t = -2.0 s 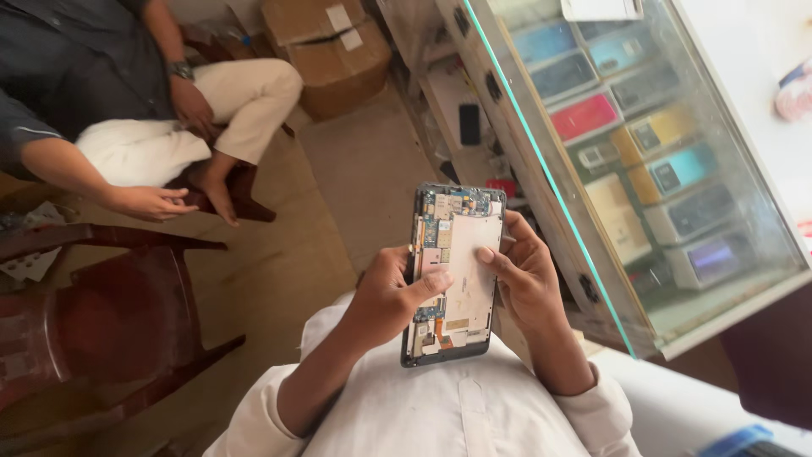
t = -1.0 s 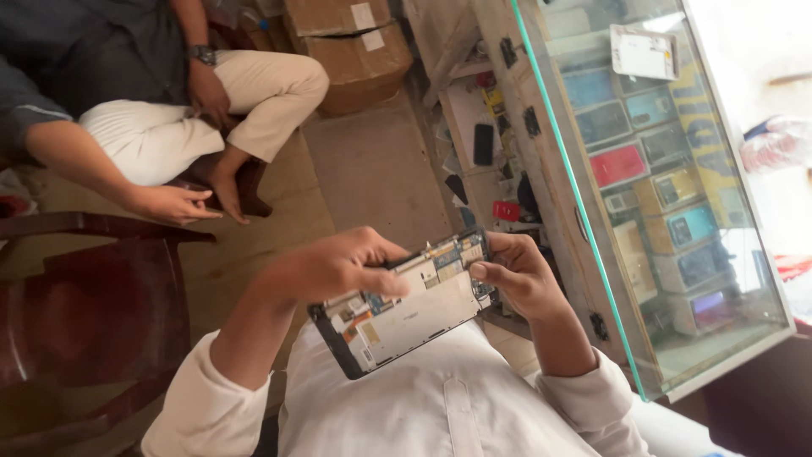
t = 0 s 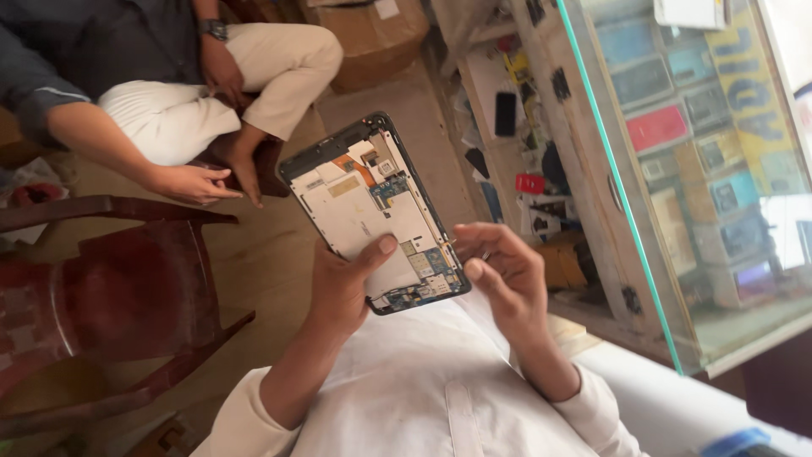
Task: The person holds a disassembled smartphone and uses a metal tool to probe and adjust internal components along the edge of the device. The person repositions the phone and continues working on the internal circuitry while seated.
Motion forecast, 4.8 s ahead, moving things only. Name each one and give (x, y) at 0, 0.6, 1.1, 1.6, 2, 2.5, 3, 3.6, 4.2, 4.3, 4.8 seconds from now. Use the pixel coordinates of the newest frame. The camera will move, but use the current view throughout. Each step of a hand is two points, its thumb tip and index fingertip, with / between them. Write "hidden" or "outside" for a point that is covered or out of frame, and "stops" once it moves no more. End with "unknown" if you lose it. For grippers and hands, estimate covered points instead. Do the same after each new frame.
disassembled phone with exposed circuitry: (374, 216) (373, 260) (349, 288) (342, 307) (317, 303) (300, 299) (281, 307) (285, 314) (292, 314) stops
left hand: (393, 242)/(386, 213) (391, 296)/(389, 265) (355, 327)/(361, 285) (341, 344)/(355, 301) (328, 344)/(332, 300) (323, 343)/(330, 317) (305, 350)/(314, 324) (305, 358)/(313, 331) (305, 357)/(316, 322) (303, 352)/(316, 310) (293, 346)/(310, 303)
right hand: (468, 267)/(463, 235) (461, 296)/(462, 291) (435, 332)/(431, 325) (425, 352)/(417, 346) (434, 342)/(426, 327) (404, 338)/(400, 326) (381, 336)/(382, 326) (380, 343)/(383, 337) (378, 355)/(386, 346) (372, 358)/(381, 347) (354, 364)/(361, 344)

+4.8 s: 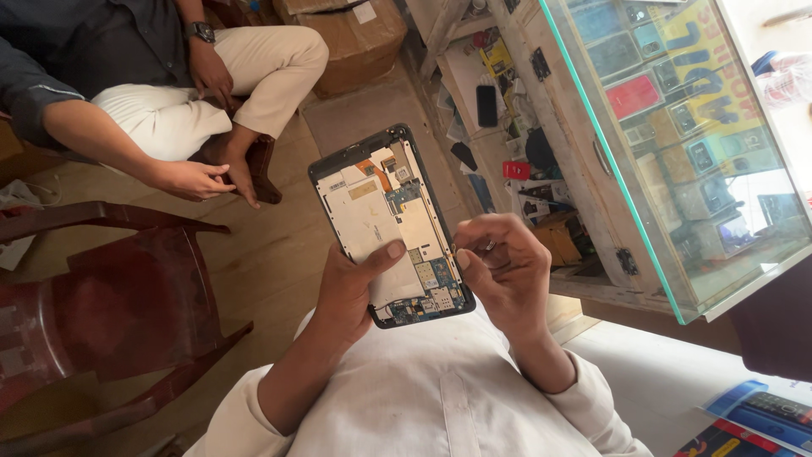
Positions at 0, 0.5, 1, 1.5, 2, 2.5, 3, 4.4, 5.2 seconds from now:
disassembled phone with exposed circuitry: (391, 226) (388, 225) (395, 223) (393, 226) (390, 227) (369, 216) (373, 218) (478, 198) (519, 206)
small thin metal tool: hidden hidden hidden hidden hidden hidden (529, 274) (595, 259) (552, 235)
left hand: (400, 250)/(401, 222) (398, 248)/(398, 221) (408, 249)/(405, 223) (406, 250)/(403, 224) (400, 250)/(401, 226) (374, 237)/(376, 214) (374, 236)/(379, 214) (485, 214)/(474, 198) (517, 222)/(518, 203)
right hand: (459, 254)/(462, 237) (460, 252)/(458, 242) (469, 242)/(474, 243) (466, 254)/(469, 250) (465, 261)/(470, 257) (469, 266)/(471, 264) (527, 263)/(518, 257) (609, 251)/(615, 245) (576, 244)/(585, 236)

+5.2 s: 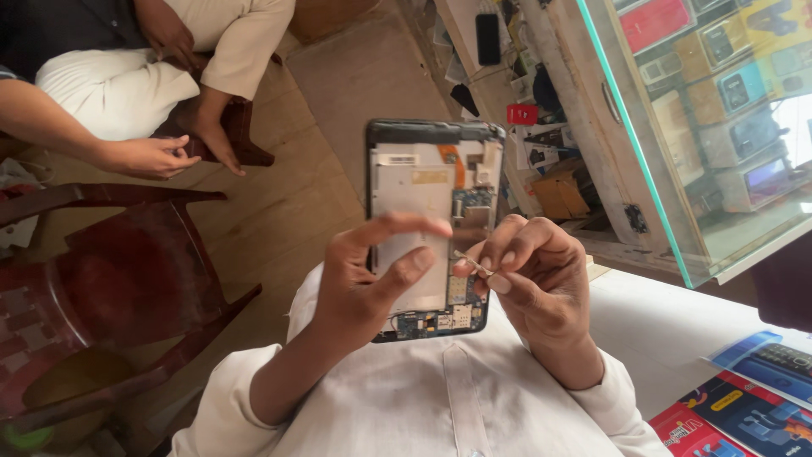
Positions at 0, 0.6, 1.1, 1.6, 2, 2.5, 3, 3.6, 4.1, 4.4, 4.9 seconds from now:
disassembled phone with exposed circuitry: (433, 230) (404, 263) (387, 286) (368, 300) (363, 301) (364, 304) (372, 308) (384, 304) (390, 292) (402, 283) (407, 269)
small thin metal tool: (473, 264) (431, 290) (412, 306) (399, 318) (386, 320) (391, 315) (399, 315) (408, 313) hidden hidden hidden
left hand: (427, 253)/(434, 224) (407, 286)/(423, 260) (388, 315)/(400, 310) (366, 326)/(381, 325) (363, 328)/(375, 323) (361, 330)/(378, 327) (366, 332)/(384, 328) (382, 329)/(397, 324) (396, 315)/(405, 309) (408, 309)/(415, 300) (410, 296)/(412, 291)
right hand: (501, 277)/(513, 266) (451, 299)/(457, 290) (433, 311)/(441, 304) (425, 313)/(434, 300) (402, 329)/(403, 297) (407, 321)/(407, 307) (412, 325)/(415, 314) (420, 322)/(423, 310) (424, 314)/(425, 302) (433, 303)/(434, 294) (430, 297)/(433, 288)

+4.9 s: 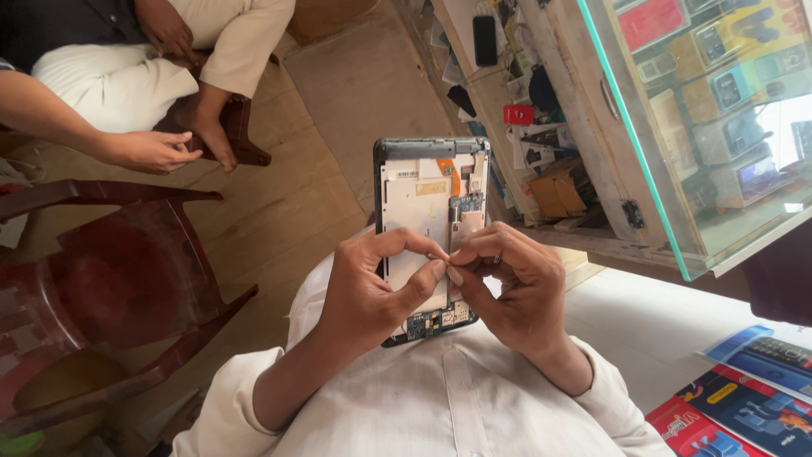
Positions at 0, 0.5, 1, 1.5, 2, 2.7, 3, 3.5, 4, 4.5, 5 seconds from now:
disassembled phone with exposed circuitry: (431, 240) (427, 243) (417, 266) (414, 285) (384, 270) (414, 252) (444, 209) (505, 140) (532, 92) (516, 26) outside
left hand: (435, 266)/(437, 262) (430, 270)/(433, 265) (421, 289)/(423, 288) (416, 312)/(421, 307) (386, 294)/(389, 287) (421, 268)/(422, 260) (455, 214)/(449, 217) (515, 147)/(507, 152) (539, 101)/(530, 105) (522, 45)/(514, 51) outside
right hand: (453, 269)/(458, 259) (451, 270)/(454, 259) (506, 281)/(511, 259) outside (405, 295)/(406, 275) (440, 262)/(450, 254) (475, 215)/(492, 202) (564, 148)/(580, 125) (615, 82)/(639, 58) outside outside

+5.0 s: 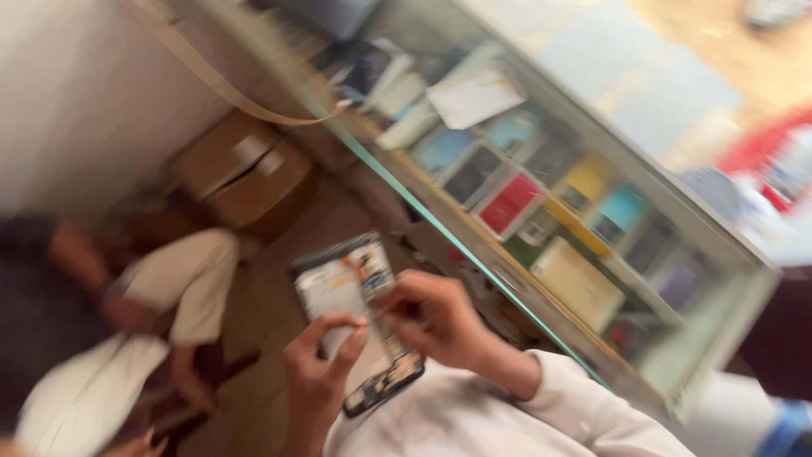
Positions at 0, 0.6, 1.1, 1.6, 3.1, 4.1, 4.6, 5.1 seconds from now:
disassembled phone with exposed circuitry: (357, 324) (364, 244) (340, 228) (363, 214) (381, 238) (408, 208) (424, 179) (425, 120)
small thin metal tool: hidden (429, 166) (434, 143) hidden hidden hidden hidden hidden
left hand: (360, 337)/(358, 332) (370, 250)/(369, 253) (345, 239)/(343, 241) (369, 225)/(364, 226) (385, 250)/(381, 251) (410, 219)/(406, 220) (430, 177)/(428, 177) (415, 98)/(367, 75)
right hand: (394, 322)/(390, 312) (435, 169)/(436, 169) (428, 139)/(428, 134) (436, 134)/(436, 130) (442, 163)/(440, 161) (477, 169)/(475, 167) (473, 175)/(442, 180) (441, 148)/(431, 135)

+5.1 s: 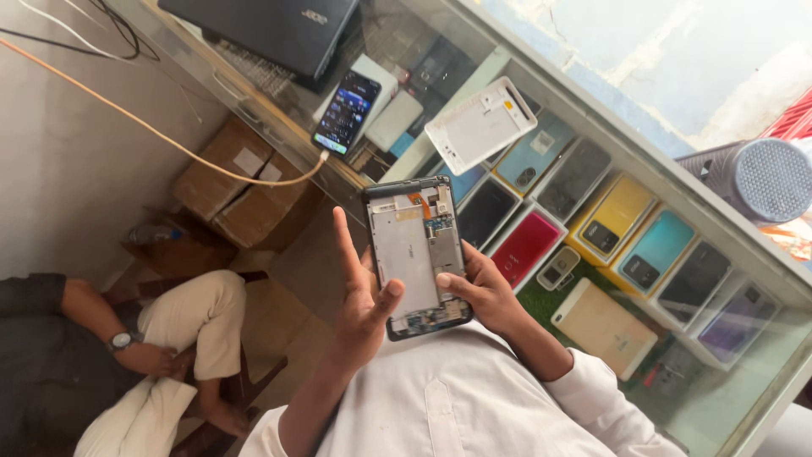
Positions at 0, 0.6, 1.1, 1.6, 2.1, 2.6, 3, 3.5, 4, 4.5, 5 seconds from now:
disassembled phone with exposed circuitry: (417, 258) (446, 209) (445, 205) (448, 204) (439, 211) (432, 222) (385, 269) (361, 366) (366, 433) outside outside
black smartphone with lit screen: (346, 112) (348, 106) (348, 97) (325, 73) (325, 76) (326, 80) (326, 80) (326, 80) (326, 80) (326, 80) hidden
orange charging cable: (165, 137) (165, 137) (144, 111) (138, 89) (119, 75) (183, 148) (183, 148) (183, 148) (183, 148) (183, 148) hidden
left hand: (396, 285)/(337, 213) (355, 142)/(298, 100) (345, 126)/(311, 79) (330, 92)/(293, 42) (322, 102)/(279, 41) (340, 129)/(331, 121) (371, 268)/(382, 260) (343, 372)/(348, 352) (355, 445)/(349, 412) outside/(387, 434) outside/(394, 434)
right hand: (442, 276)/(430, 244) (463, 230)/(456, 201) (461, 224)/(458, 193) (463, 220)/(458, 194) (454, 228)/(451, 196) (449, 240)/(444, 208) (409, 288)/(398, 250) outside/(455, 421) outside outside/(454, 446) outside

